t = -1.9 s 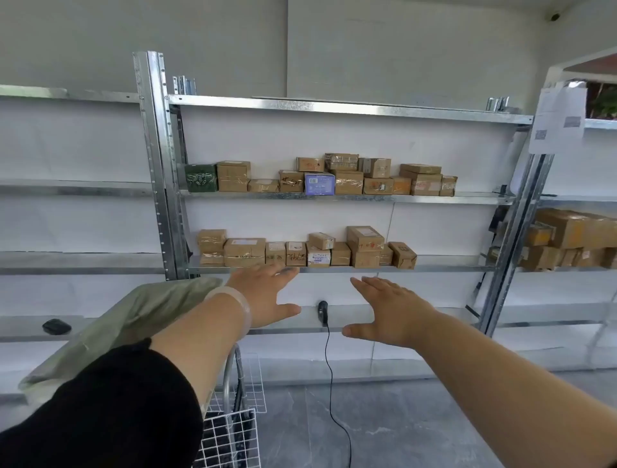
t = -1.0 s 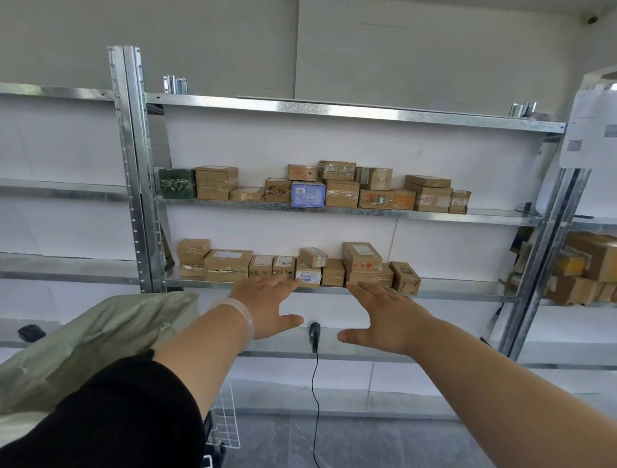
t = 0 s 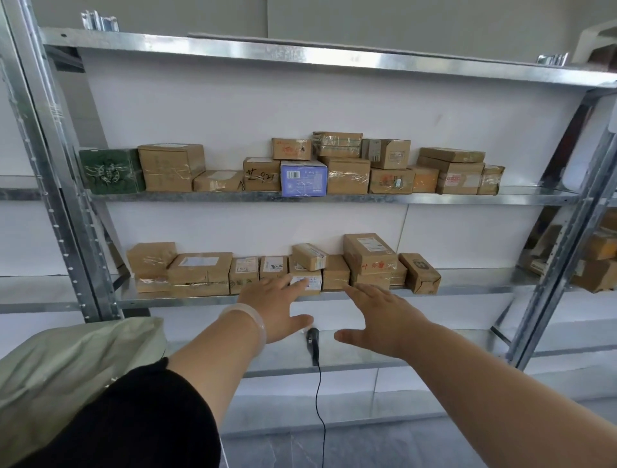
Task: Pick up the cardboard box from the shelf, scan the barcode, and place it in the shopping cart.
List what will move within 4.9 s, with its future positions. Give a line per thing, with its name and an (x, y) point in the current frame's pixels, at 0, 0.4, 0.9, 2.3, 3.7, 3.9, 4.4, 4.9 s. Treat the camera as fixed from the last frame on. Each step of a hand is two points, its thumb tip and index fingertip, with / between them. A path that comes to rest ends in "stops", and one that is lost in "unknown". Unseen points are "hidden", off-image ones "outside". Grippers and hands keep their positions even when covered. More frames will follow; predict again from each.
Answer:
small narrow cardboard box with white label: (308, 256) (308, 256) (308, 256) (310, 251) (305, 300) (305, 310) (294, 330) (290, 343)
left hand: (313, 313)/(308, 274) (313, 292)/(309, 263) (327, 266)/(320, 246) (319, 253)/(308, 253) (303, 299)/(292, 296) (304, 310)/(295, 306) (296, 335)/(283, 320) (288, 344)/(282, 331)
right hand: (333, 330)/(343, 280) (327, 300)/(334, 264) (338, 269)/(342, 244) (315, 253)/(322, 251) (310, 303)/(308, 291) (308, 312)/(307, 297) (301, 332)/(298, 317) (300, 342)/(305, 331)

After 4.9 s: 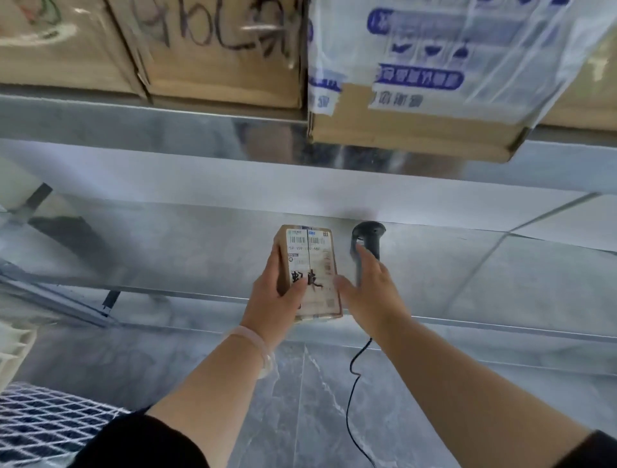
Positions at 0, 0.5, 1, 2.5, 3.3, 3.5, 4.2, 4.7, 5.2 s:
small narrow cardboard box with white label: (308, 272) (299, 265) (247, 274) hidden hidden hidden hidden hidden hidden
black corded barcode scanner: (367, 241) (363, 244) (324, 278) hidden hidden hidden hidden hidden hidden
left hand: (302, 277)/(290, 236) (294, 267)/(282, 240) (236, 282)/(213, 239) unknown
right hand: (338, 272)/(356, 240) (363, 246)/(382, 212) (322, 298)/(331, 236) unknown

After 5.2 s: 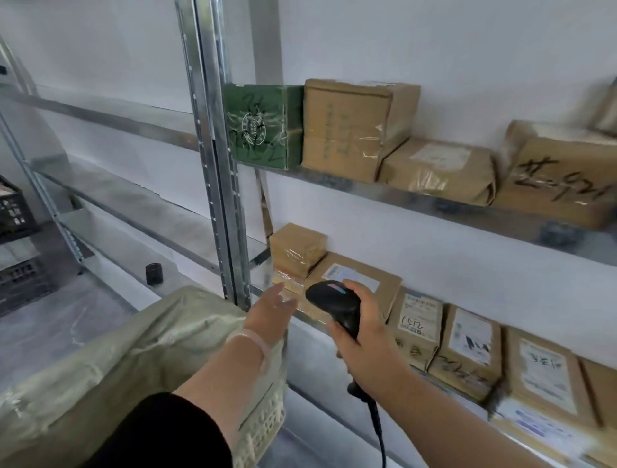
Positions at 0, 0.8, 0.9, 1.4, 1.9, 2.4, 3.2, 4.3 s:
black corded barcode scanner: (340, 311) (426, 242) (415, 243) (350, 246) (343, 248) (345, 249) (387, 266) (446, 293)
cube-shaped taped cardboard box: (298, 248) (298, 248) (298, 248) (298, 248) (296, 239) (293, 239) (347, 275) (383, 294)
left hand: (283, 308)/(275, 284) (362, 210)/(342, 193) (350, 224)/(332, 206) (313, 239)/(301, 233) (309, 238)/(282, 228) (302, 240)/(279, 225) (367, 273)/(340, 259) (387, 306)/(373, 262)
right hand: (330, 322)/(337, 282) (408, 251)/(435, 206) (398, 254)/(425, 212) (342, 257)/(352, 227) (337, 259)/(345, 235) (339, 257)/(348, 232) (377, 277)/(397, 246) (431, 306)/(456, 271)

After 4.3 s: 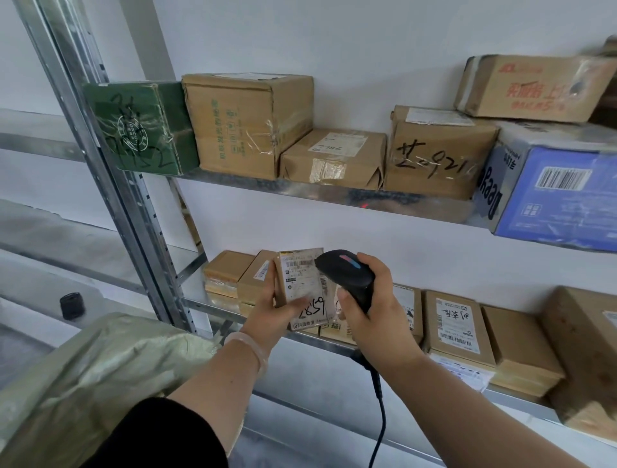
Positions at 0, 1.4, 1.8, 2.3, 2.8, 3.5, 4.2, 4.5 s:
black corded barcode scanner: (350, 279) (246, 314) (178, 350) (74, 386) (26, 426) (198, 327) (415, 307) (466, 320)
cube-shaped taped cardboard box: (305, 288) (188, 323) (99, 404) (24, 451) outside hidden hidden hidden
left hand: (308, 299)/(289, 258) (196, 331)/(165, 306) (111, 387)/(62, 402) (44, 433)/outside outside (178, 337)/(159, 319) (378, 303)/(359, 279) (428, 320)/(409, 295)
right hand: (340, 293)/(355, 256) (235, 326)/(243, 286) (172, 362)/(172, 323) (62, 401)/(66, 358) (14, 443)/(18, 399) (189, 338)/(196, 302) (409, 315)/(419, 286) (458, 325)/(471, 301)

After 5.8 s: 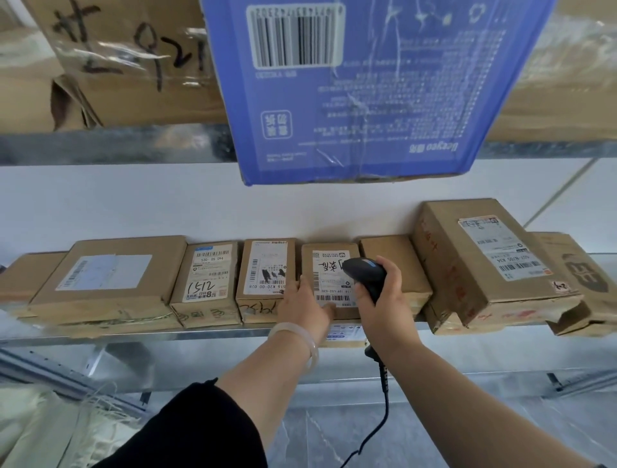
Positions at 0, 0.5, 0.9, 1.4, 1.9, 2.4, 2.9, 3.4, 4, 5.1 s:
black corded barcode scanner: (367, 278) (381, 282) (375, 289) (253, 292) outside outside outside outside outside outside
cardboard box with white and purple tape: (331, 285) (331, 277) (321, 270) (226, 265) (2, 327) outside outside outside outside outside
left hand: (331, 298)/(301, 272) (338, 311)/(310, 272) (328, 324)/(306, 282) (224, 327)/(193, 280) outside outside outside outside outside outside
right hand: (360, 284)/(377, 258) (373, 289)/(391, 262) (361, 300)/(381, 266) (248, 311)/(255, 268) outside outside outside outside outside outside

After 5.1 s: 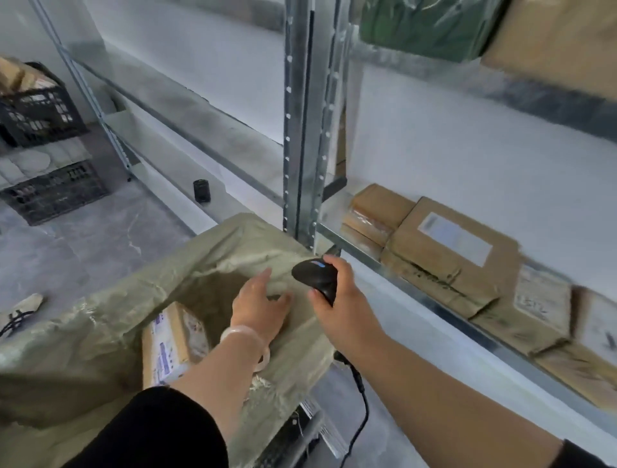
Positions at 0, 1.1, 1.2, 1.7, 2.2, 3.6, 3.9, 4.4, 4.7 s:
black corded barcode scanner: (319, 279) outside outside outside outside (559, 316) (496, 315) (427, 306) (363, 294)
cardboard box with scribbled-out label: (583, 347) (583, 347) (583, 347) (612, 351) outside (450, 286) (406, 290) (359, 286) (301, 289)
left hand: (289, 290)/(266, 265) outside/(596, 285) outside outside outside (458, 317)/(456, 252) (414, 322)/(408, 262) (363, 318)/(342, 258) (304, 312)/(269, 268)
right hand: (312, 290)/(323, 258) outside outside outside outside (553, 336)/(560, 282) (494, 337)/(489, 284) (426, 327)/(418, 273) (358, 310)/(359, 262)

